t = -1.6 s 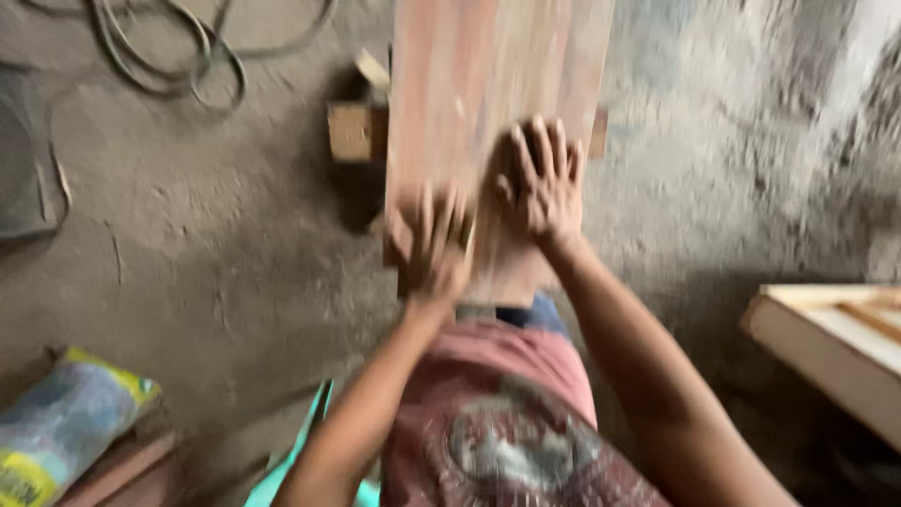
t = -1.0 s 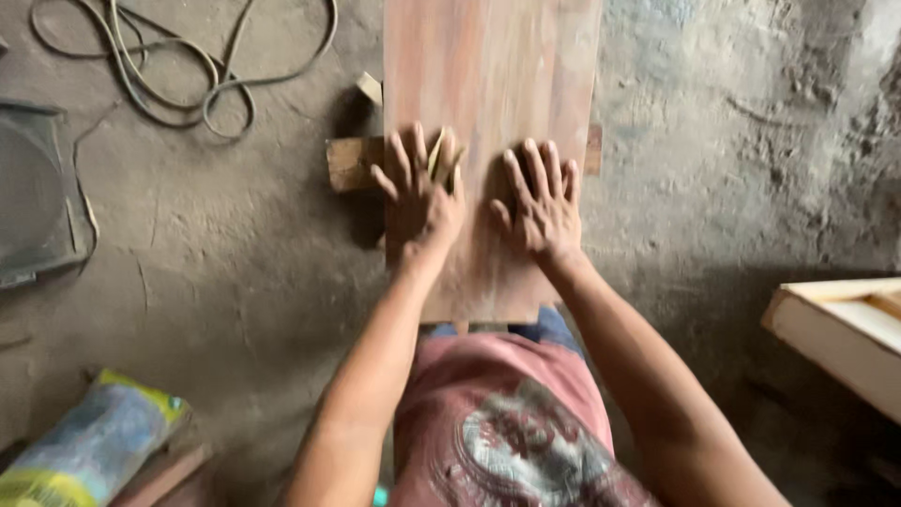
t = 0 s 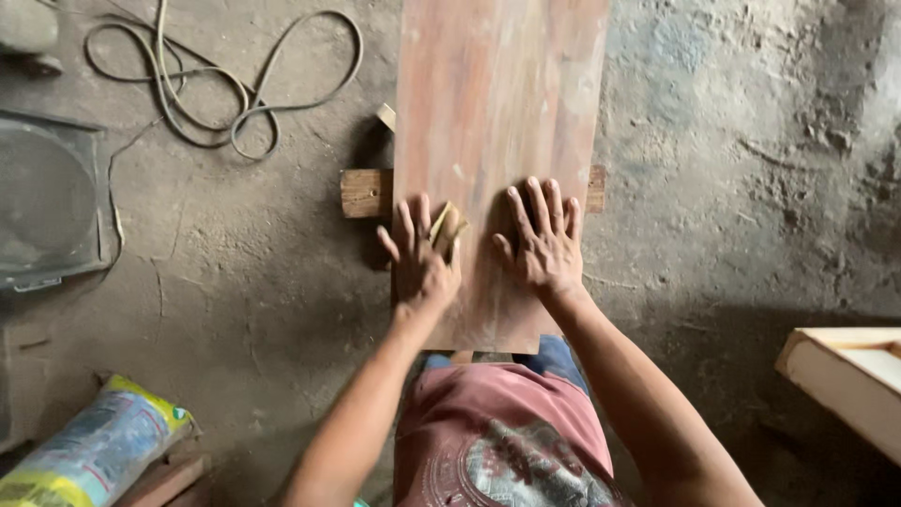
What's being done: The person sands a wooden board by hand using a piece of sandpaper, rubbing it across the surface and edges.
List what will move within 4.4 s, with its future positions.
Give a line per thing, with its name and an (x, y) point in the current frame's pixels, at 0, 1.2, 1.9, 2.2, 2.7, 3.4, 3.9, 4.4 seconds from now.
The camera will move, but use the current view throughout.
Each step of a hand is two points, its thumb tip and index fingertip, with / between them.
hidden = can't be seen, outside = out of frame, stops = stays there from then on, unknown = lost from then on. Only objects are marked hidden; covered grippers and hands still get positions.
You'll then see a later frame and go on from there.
reddish wooden board with notched corners: (497, 148) (497, 148) (449, 242) (461, 240) (491, 258) (484, 229) (470, 223) (484, 204)
folded piece of sandpaper: (446, 225) (427, 341) (489, 344) (556, 355) (585, 350) (583, 351) hidden hidden
left hand: (459, 237)/(457, 201) (452, 353)/(445, 346) (493, 352)/(481, 351) (547, 356)/(527, 362) (576, 352)/(569, 341) (489, 320)/(499, 280) (446, 273)/(428, 245) (372, 202)/(304, 205)
right hand: (499, 239)/(516, 191) (533, 229)/(523, 193) (588, 297)/(572, 268) (591, 320)/(583, 281) (596, 378)/(570, 345) (587, 367)/(584, 346) (559, 342)/(553, 324) (571, 357)/(564, 335)

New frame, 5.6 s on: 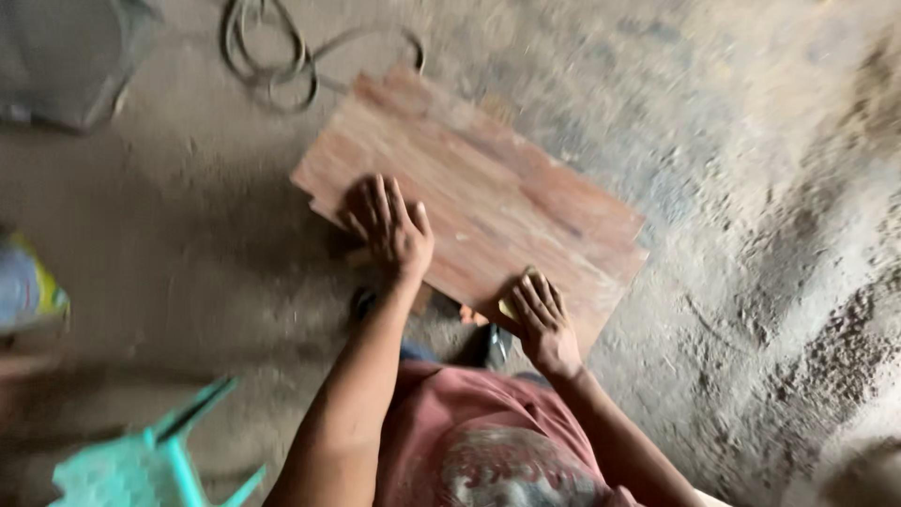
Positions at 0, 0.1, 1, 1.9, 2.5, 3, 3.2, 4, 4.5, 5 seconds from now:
reddish wooden board with notched corners: (472, 208) (466, 187) stops
left hand: (420, 203)/(389, 179) (414, 197)/(386, 172) (397, 191)/(364, 172) (393, 198)/(369, 173) (406, 188)/(364, 173) (388, 196)/(358, 170) (394, 196)/(366, 173) (397, 191)/(364, 166) (395, 189)/(355, 163) (402, 195)/(369, 175)

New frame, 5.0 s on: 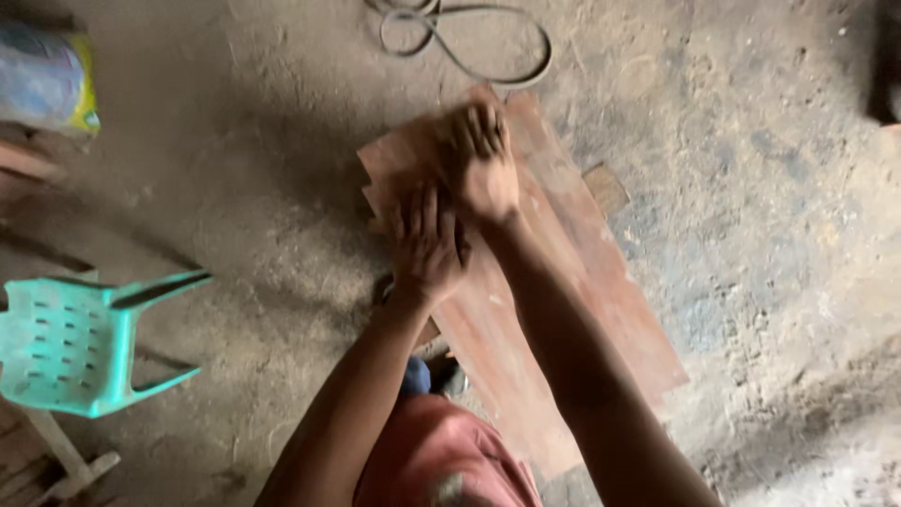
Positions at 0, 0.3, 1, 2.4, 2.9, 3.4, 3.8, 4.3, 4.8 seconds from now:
folded piece of sandpaper: hidden (468, 143) (455, 114) hidden (494, 319) (532, 309) (551, 260) (532, 209) (539, 239)
right hand: (451, 159)/(453, 123) (454, 169)/(465, 130) (457, 148)/(452, 95) (496, 319)/(494, 275) (495, 343)/(491, 310) (528, 315)/(528, 289) (542, 265)/(556, 240) (531, 230)/(541, 200) (530, 247)/(542, 211)

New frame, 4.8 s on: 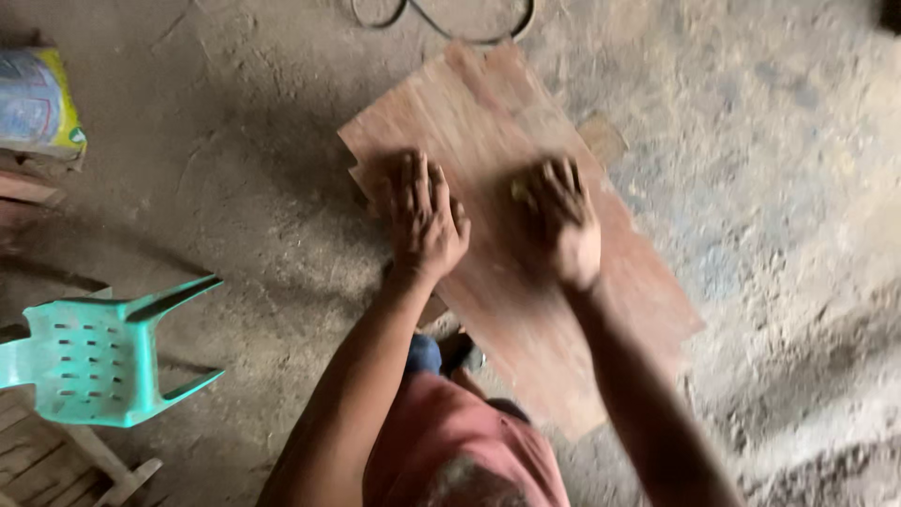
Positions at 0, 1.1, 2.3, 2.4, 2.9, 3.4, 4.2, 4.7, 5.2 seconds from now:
reddish wooden board with notched corners: (518, 237) (518, 237) (518, 237) (518, 237) (518, 237) (518, 237) (496, 215) (516, 236) (514, 234)
folded piece of sandpaper: (527, 190) hidden (533, 408) (536, 412) (471, 416) (416, 133) hidden hidden hidden
left hand: (460, 204)/(433, 159) (465, 245)/(462, 195) (355, 143)/(341, 135) (367, 180)/(346, 165) (487, 445)/(484, 414) (423, 161)/(414, 151) (498, 257)/(501, 228) (442, 203)/(422, 179) (432, 150)/(423, 117)
right hand: (519, 199)/(526, 160) (540, 400)/(530, 378) (528, 413)/(528, 397) (534, 414)/(530, 400) (490, 430)/(479, 419) (533, 307)/(567, 263) (531, 233)/(546, 186) (545, 211)/(557, 180) (550, 209)/(561, 176)

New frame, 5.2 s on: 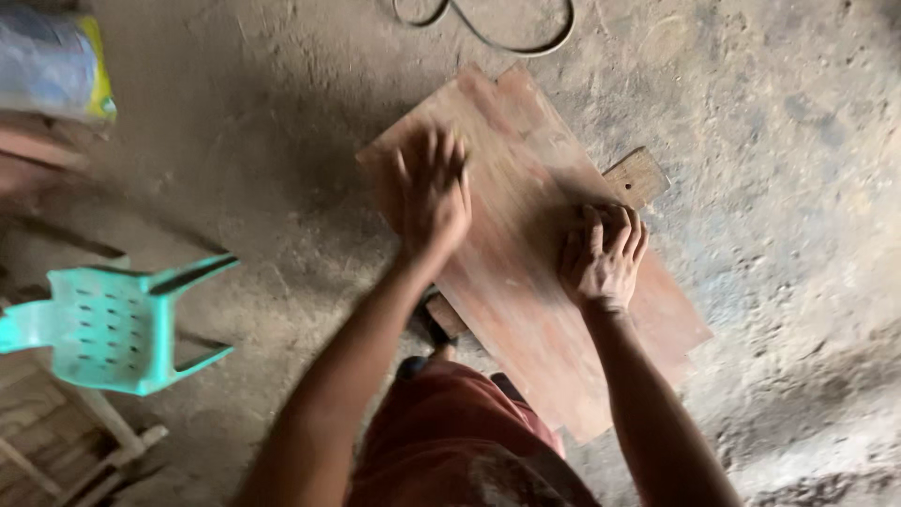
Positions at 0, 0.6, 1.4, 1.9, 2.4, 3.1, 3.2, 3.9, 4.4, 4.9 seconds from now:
folded piece of sandpaper: hidden hidden hidden hidden hidden (552, 145) (523, 93) hidden hidden (476, 107)
left hand: (464, 163)/(459, 129) (500, 136)/(488, 107) (487, 132)/(484, 136) (523, 143)/(511, 120) (547, 154)/(545, 117) (558, 158)/(565, 147) (539, 147)/(545, 137) (537, 116)/(547, 89) (529, 166)/(535, 153) (467, 120)/(461, 95)
right hand: (574, 234)/(589, 204) (579, 237)/(592, 208) (581, 236)/(598, 208) (580, 240)/(612, 207) stops

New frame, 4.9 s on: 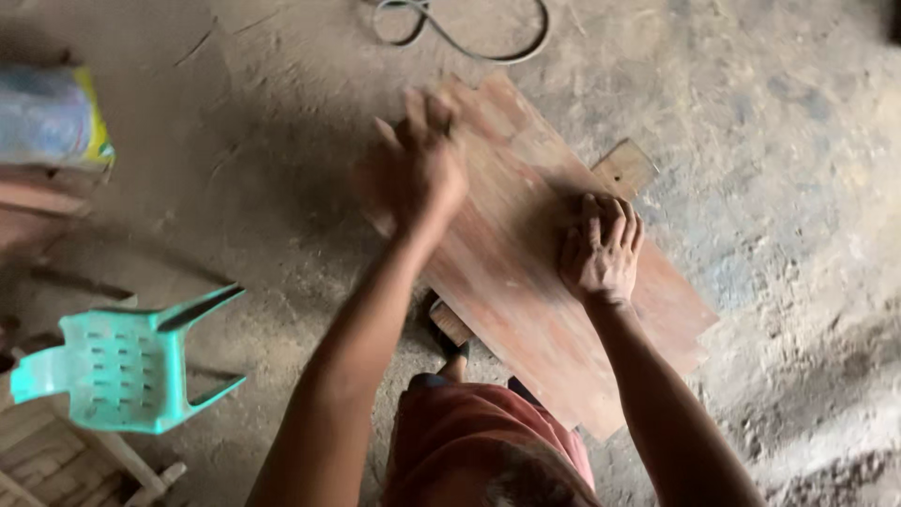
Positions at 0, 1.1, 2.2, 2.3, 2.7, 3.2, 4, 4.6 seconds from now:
reddish wooden board with notched corners: (532, 253) (549, 253) (551, 259) (552, 261) (545, 255) (555, 259) (603, 287) (612, 297)
folded piece of sandpaper: (446, 113) hidden hidden (464, 127) hidden hidden hidden (572, 412)
left hand: (439, 126)/(431, 103) (495, 131)/(483, 102) (483, 142)/(473, 110) (494, 162)/(485, 130) (444, 134)/(427, 110) (509, 216)/(515, 189) (510, 420)/(513, 400) (576, 413)/(581, 403)
right hand: (573, 232)/(587, 195) (577, 230)/(596, 195) (581, 233)/(598, 199) (583, 235)/(598, 201) (582, 231)/(595, 196) (590, 231)/(602, 196) (588, 292)/(608, 251) (560, 431)/(595, 401)

